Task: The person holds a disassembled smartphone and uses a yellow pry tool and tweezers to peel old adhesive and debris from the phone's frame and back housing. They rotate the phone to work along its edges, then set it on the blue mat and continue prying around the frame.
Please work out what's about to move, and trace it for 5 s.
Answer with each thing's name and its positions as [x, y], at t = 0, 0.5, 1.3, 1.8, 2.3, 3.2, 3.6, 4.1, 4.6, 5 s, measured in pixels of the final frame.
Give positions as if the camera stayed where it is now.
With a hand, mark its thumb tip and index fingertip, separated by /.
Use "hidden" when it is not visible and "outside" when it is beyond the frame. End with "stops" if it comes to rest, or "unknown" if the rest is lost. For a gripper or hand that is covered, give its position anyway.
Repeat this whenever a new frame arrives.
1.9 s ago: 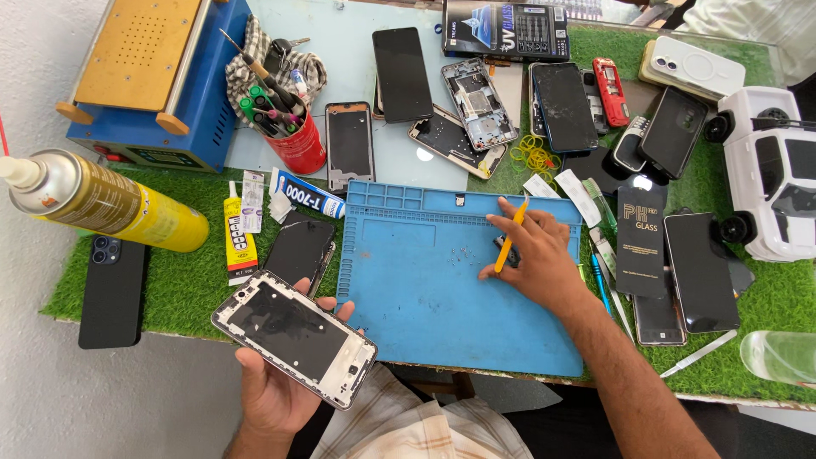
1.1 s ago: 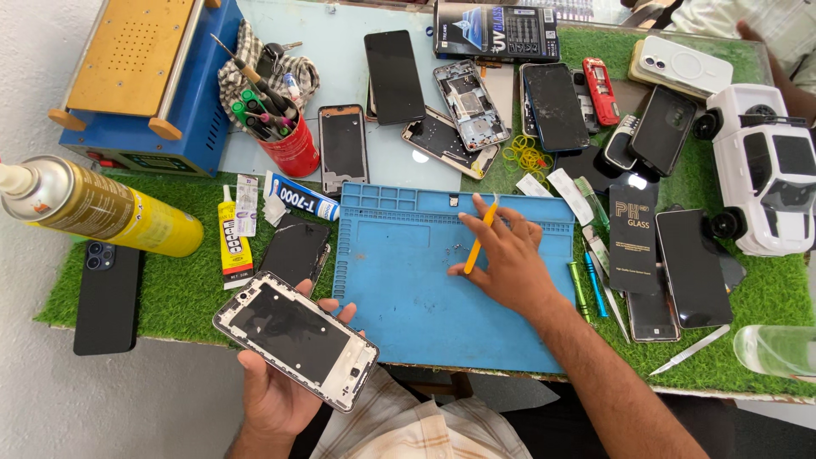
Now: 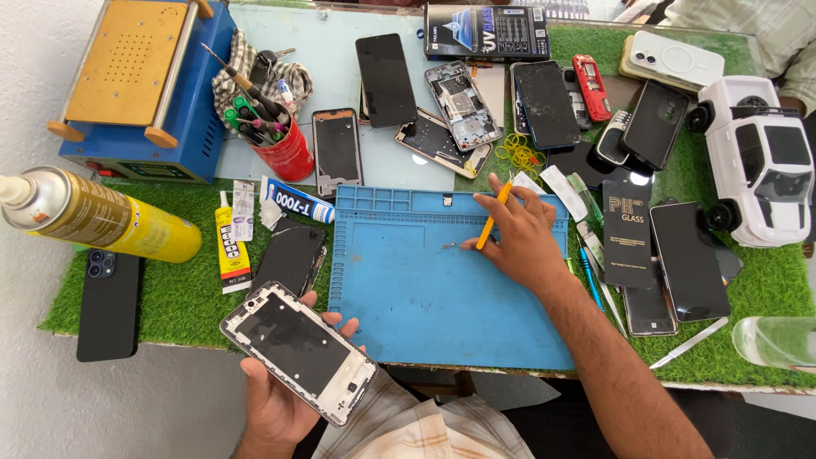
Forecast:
disassembled smartphone frame: [297, 352] [352, 341] [503, 316] [492, 293] [479, 285] [494, 281] [512, 320] [474, 338] [455, 332] [468, 326]
yellow tweezers: [493, 215] [506, 318] [578, 347] hidden hidden hidden [580, 334] [576, 335] [561, 352] [557, 338]
left hand: [244, 363]/[308, 299] [342, 365]/[352, 296] [375, 347]/[384, 344] [502, 405]/[495, 341] [516, 445]/[513, 349] [496, 437]/[477, 336] [417, 347]/[432, 324] [406, 321]/[431, 310] [389, 312]/[406, 304] [428, 362]/[403, 276]
right hand: [464, 251]/[478, 200] [470, 342]/[475, 289] [572, 341]/[519, 329] [560, 306]/[503, 308] [538, 311]/[489, 307] [547, 320]/[510, 305] [547, 369]/[545, 319] [542, 344]/[542, 290] [525, 347]/[522, 330] [521, 337]/[523, 315]

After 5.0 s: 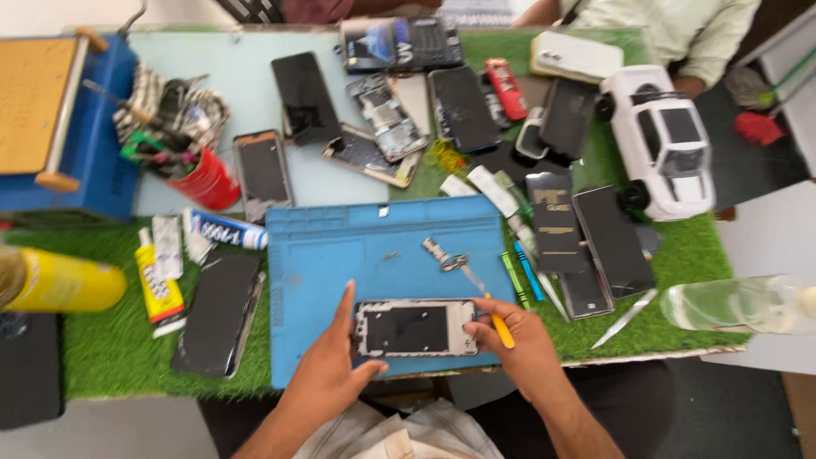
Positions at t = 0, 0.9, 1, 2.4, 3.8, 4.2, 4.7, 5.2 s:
disassembled smartphone frame: [417, 328] [411, 312] stops
yellow tweezers: [500, 326] [497, 313] [513, 313] [434, 299] [435, 317] [413, 298] [403, 295] [399, 287]
left hand: [378, 370]/[345, 288] [382, 363]/[358, 293] [384, 366]/[357, 294] [391, 353]/[349, 295] [370, 354]/[342, 295] [370, 351]/[348, 292] [370, 348]/[350, 294] [365, 346]/[350, 293]
right hand: [467, 331]/[468, 309] [475, 311]/[480, 289] [491, 309]/[498, 281] [408, 303]/[402, 290] [411, 329]/[408, 315] [385, 306]/[383, 290] [375, 305]/[372, 292] [373, 292]/[381, 288]

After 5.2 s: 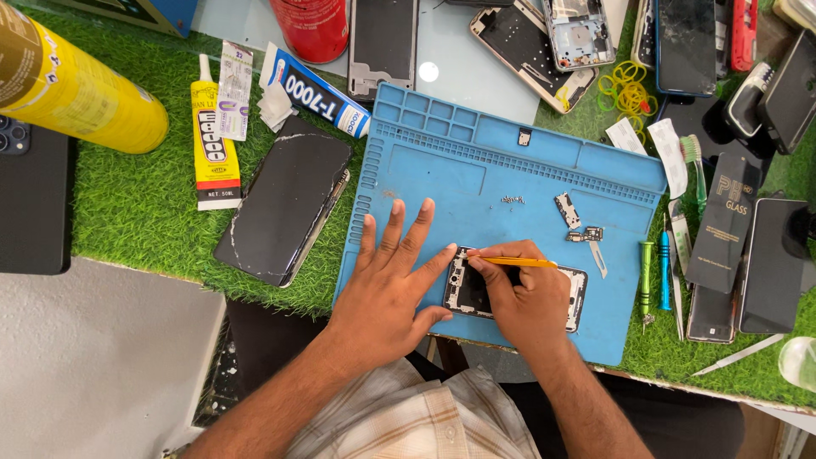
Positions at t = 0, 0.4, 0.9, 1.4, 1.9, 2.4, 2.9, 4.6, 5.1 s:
yellow tweezers: [514, 261] [506, 295] [504, 300] [504, 307] [518, 316] [570, 332] [621, 349] [658, 326] [658, 326]
left hand: [451, 318]/[452, 249] [452, 317]/[455, 248] [451, 320]/[455, 251] [448, 322]/[455, 249] [449, 320]/[454, 251] [445, 326]/[452, 259] [441, 335]/[453, 268] [444, 344]/[450, 267] [426, 346]/[429, 273]
right hand: [478, 256]/[488, 254] [468, 290]/[472, 284] [470, 296]/[474, 291] [466, 305]/[471, 301] [487, 323]/[485, 315] [539, 339]/[534, 333] [583, 353]/[585, 349] [583, 363]/[582, 355] unknown

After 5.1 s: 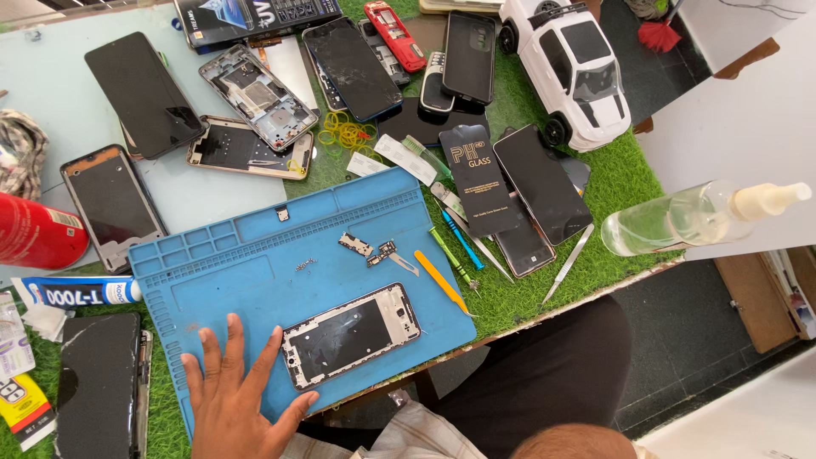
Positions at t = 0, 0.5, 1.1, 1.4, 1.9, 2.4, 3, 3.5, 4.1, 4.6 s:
disassembled smartphone frame: [351, 337] [351, 337] [350, 335] [359, 334] [352, 297] [327, 286] [303, 279] [325, 283] [316, 275] [312, 273]
left hand: [314, 399]/[275, 337] [317, 393]/[272, 328] [318, 392]/[281, 324] [305, 385]/[277, 313] [291, 334]/[290, 337] [306, 333]/[269, 285] [300, 309]/[275, 249] [312, 332]/[307, 258] [307, 332]/[295, 251] [306, 330]/[299, 254]

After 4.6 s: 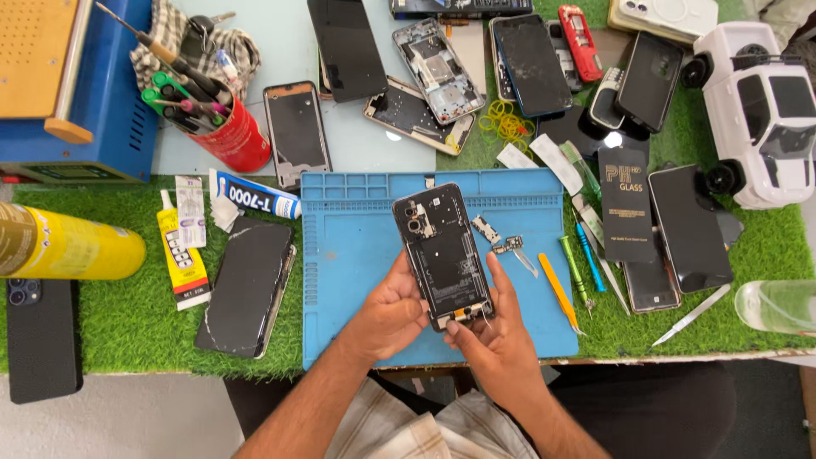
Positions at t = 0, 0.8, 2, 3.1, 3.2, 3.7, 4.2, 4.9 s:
disassembled smartphone frame: [442, 256] [443, 254] [455, 267] [442, 282] [442, 283] [453, 325] [452, 347] [447, 348]
left hand: [427, 307]/[434, 235] [423, 310]/[434, 232] [450, 314]/[428, 219] [434, 303]/[433, 240] [436, 298]/[436, 242] [447, 308]/[457, 274] [443, 328]/[455, 282] [437, 346]/[447, 289]
right hand: [454, 327]/[494, 256] [454, 327]/[476, 259] [465, 342]/[469, 276] [443, 371]/[491, 285] [449, 368]/[487, 288] [481, 333]/[481, 288] [488, 308]/[487, 298] [479, 324]/[476, 283]

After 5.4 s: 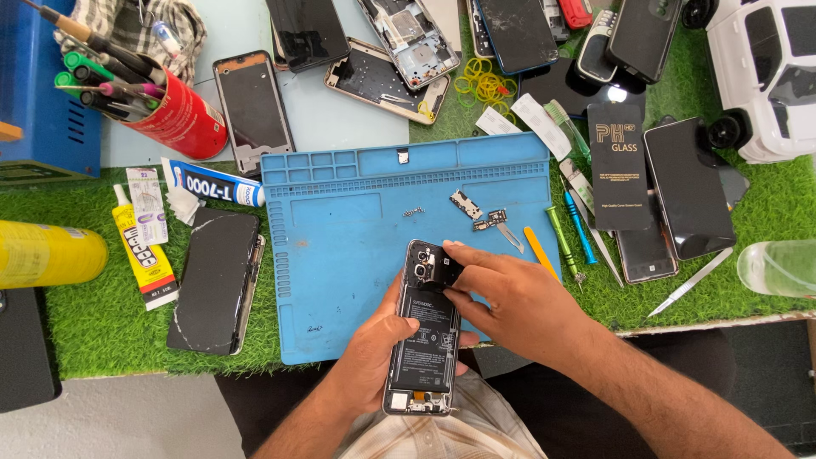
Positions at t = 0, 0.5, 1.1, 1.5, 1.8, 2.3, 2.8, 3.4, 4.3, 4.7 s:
disassembled smartphone frame: [427, 329] [425, 328] [424, 332] [424, 335] [426, 336] [427, 337] [425, 341] [428, 341] [404, 322] [370, 335]
yellow tweezers: [541, 254] [541, 254] [541, 254] [541, 254] [541, 254] [541, 254] [541, 254] [541, 254] [541, 254] [555, 266]
left hand: [414, 322]/[425, 259] [415, 317]/[423, 262] [419, 316]/[436, 260] [434, 306]/[441, 274] [437, 300]/[443, 273] [431, 310]/[439, 269] [440, 316]/[437, 271] [436, 314]/[432, 261] [402, 296]/[383, 239] [373, 316]/[347, 250]
right hand: [454, 304]/[459, 289] [452, 303]/[468, 296] [458, 306]/[463, 287] [462, 303]/[460, 286] [459, 301]/[458, 283] [452, 312]/[453, 289] [461, 324]/[455, 299] [445, 312]/[443, 279] [516, 281]/[521, 236] [555, 299]/[564, 281]

